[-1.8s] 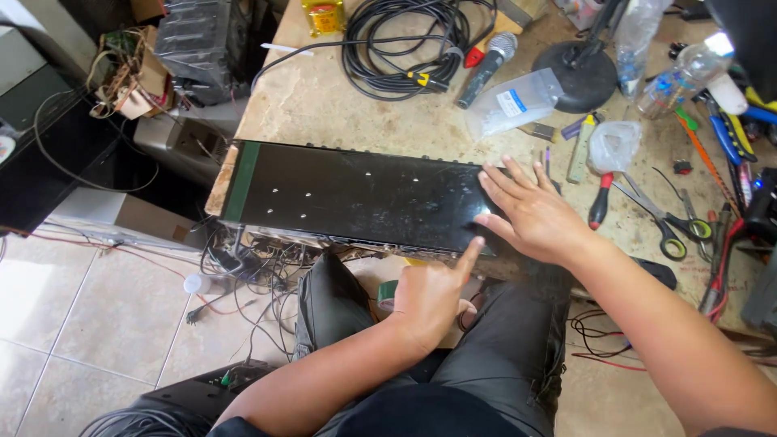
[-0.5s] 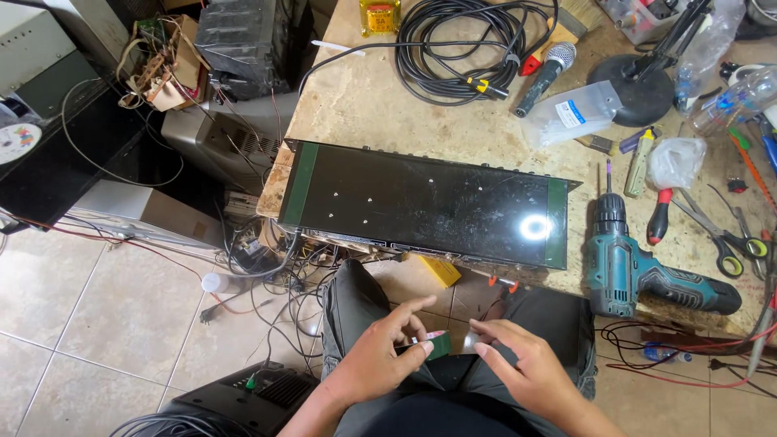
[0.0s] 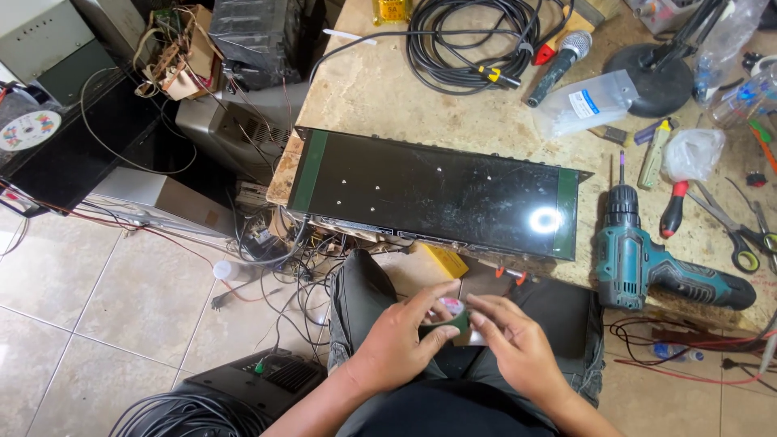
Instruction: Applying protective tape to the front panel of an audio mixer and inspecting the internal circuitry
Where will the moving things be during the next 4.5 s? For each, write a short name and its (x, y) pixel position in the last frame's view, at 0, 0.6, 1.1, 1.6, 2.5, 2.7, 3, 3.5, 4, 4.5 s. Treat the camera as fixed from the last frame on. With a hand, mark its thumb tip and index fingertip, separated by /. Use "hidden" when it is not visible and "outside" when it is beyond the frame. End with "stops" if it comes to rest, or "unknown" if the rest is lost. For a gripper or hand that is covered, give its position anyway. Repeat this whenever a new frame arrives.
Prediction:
roll of green tape: (443, 317) (453, 307) (459, 320) (440, 289) (435, 281) (431, 281) (423, 251) hidden hidden hidden
left hand: (453, 334)/(458, 286) (456, 335)/(462, 295) (458, 349)/(467, 296) (446, 319)/(460, 289) (435, 317)/(458, 297) (429, 316)/(455, 295) (432, 281)/(449, 248) (430, 168)/(429, 153) (428, 174)/(428, 152) (422, 153)/(425, 148)
right hand: (475, 319)/(463, 302) (484, 315)/(477, 299) (487, 325)/(494, 325) (474, 303)/(474, 303) (473, 285)/(470, 267) (470, 286)/(469, 280) (476, 242)/(477, 241) (495, 164)/(502, 169) stops

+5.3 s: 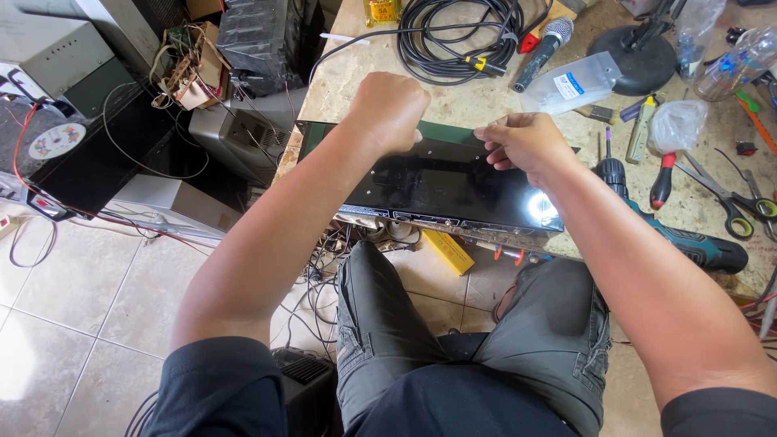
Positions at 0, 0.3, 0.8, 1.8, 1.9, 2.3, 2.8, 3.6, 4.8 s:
roll of green tape: hidden hidden hidden (377, 130) (377, 130) (368, 115) (378, 129) (372, 132) (378, 136)
left hand: (418, 137)/(403, 124) (417, 134)/(408, 120) (415, 144)/(415, 131) (418, 143)/(421, 141) (417, 142)/(421, 140) (407, 125)/(416, 130) (419, 134)/(421, 141) (415, 136)/(415, 140) (418, 143)/(419, 145)
right hand: (476, 131)/(488, 140) (478, 129)/(490, 138) (484, 143)/(489, 147) (486, 145)/(492, 152) (486, 146)/(491, 152) (482, 128)/(496, 137) (485, 147)/(489, 151) (483, 146)/(485, 150) (488, 153)/(489, 156)

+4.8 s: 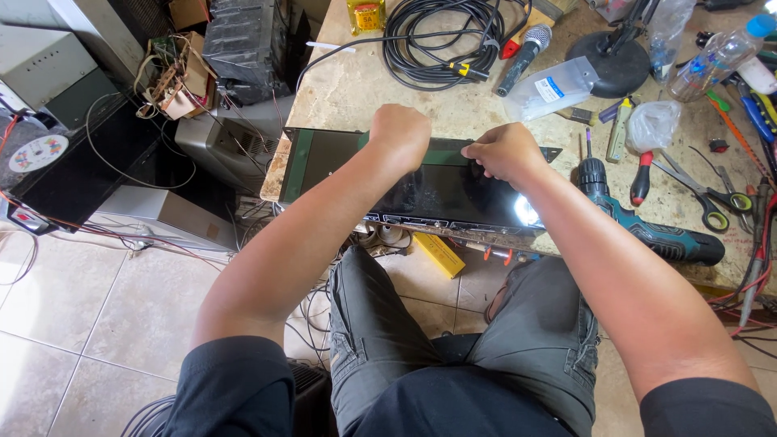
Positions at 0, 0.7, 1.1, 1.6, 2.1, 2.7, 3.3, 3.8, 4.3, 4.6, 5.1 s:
roll of green tape: (367, 140) (367, 139) (366, 141) (364, 138) (361, 135) (360, 134) (384, 142) (405, 149) (401, 146) (397, 145) (387, 144)
scissors with black and yellow handles: (703, 194) (703, 194) (703, 194) (703, 194) (703, 194) (703, 194) (703, 194) (703, 194) (703, 194) (702, 191) (720, 195)
left hand: (406, 145)/(407, 147) (408, 140)/(408, 147) (409, 143)/(409, 148) (404, 162)/(406, 142) (411, 148)/(405, 149) (398, 148)/(398, 152) (401, 148)/(407, 148) (404, 154)/(407, 146) (401, 153)/(410, 146) (400, 157)/(407, 144) (394, 154)/(401, 125)
right hand: (474, 154)/(476, 157) (470, 157)/(473, 158) (443, 193)/(452, 164) (413, 206)/(437, 157) (383, 202)/(419, 161) (407, 202)/(446, 161) (411, 201)/(443, 160) (598, 181)/(606, 174) outside (728, 208)/(721, 190) (723, 217)/(735, 193)

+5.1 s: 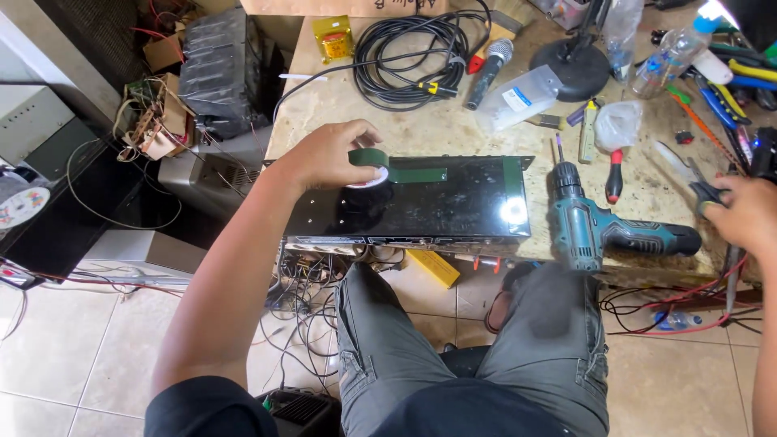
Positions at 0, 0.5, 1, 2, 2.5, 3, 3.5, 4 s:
roll of green tape: (368, 168) (376, 163) (374, 167) (323, 221) (316, 222) (307, 213) (350, 248) (346, 250)
scissors with black and yellow handles: (697, 183) (416, 232) (398, 200) (680, 174) (662, 168) (684, 182) stops
teal cordless drill: (601, 229) (601, 229) (601, 229) (601, 229) (601, 229) (605, 223) (653, 210) (653, 210)
left hand: (376, 177)/(380, 148) (392, 171)/(393, 154) (389, 168)/(390, 138) (363, 224)/(394, 174) (356, 221)/(392, 174) (351, 216)/(396, 180) (383, 232)/(390, 181) (376, 233)/(388, 181)
right hand: (702, 205)/(711, 180) (424, 238)/(411, 250) (400, 198)/(393, 213) (656, 201)/(695, 182) (648, 195)/(651, 183) (616, 254)/(607, 202) (482, 234)/(487, 181) (410, 228)/(436, 174)

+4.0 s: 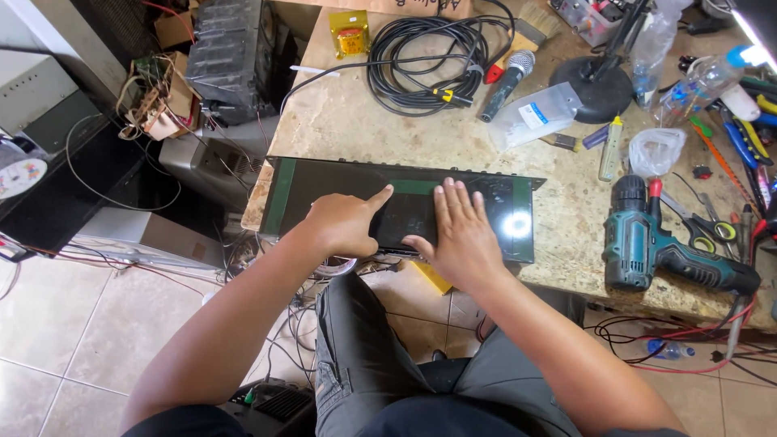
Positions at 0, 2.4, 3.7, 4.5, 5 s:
black audio processor with blue front panel: (401, 209) (401, 209) (395, 211) (408, 196) (392, 184)
left hand: (368, 248)/(387, 193) (382, 207)/(345, 172) (258, 163)/(265, 160) (276, 162)/(260, 164) (130, 216)/(148, 209)
right hand: (405, 244)/(437, 191) outside (538, 184)/(544, 181) (545, 191)/(552, 158) (645, 253)/(647, 175)

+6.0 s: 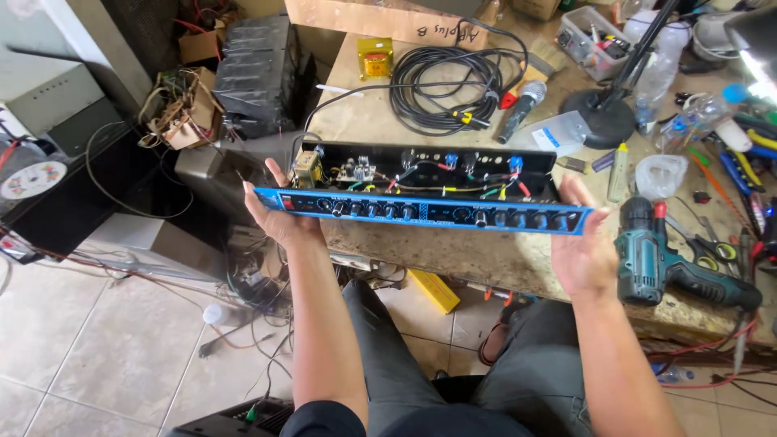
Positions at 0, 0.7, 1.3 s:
black audio processor with blue front panel: (422, 192) (420, 208) (421, 214)
left hand: (250, 181)/(268, 159) (257, 194)/(279, 203) (275, 230)/(277, 229)
right hand: (607, 207)/(574, 177) (557, 251)/(557, 265) (554, 263)/(553, 261)

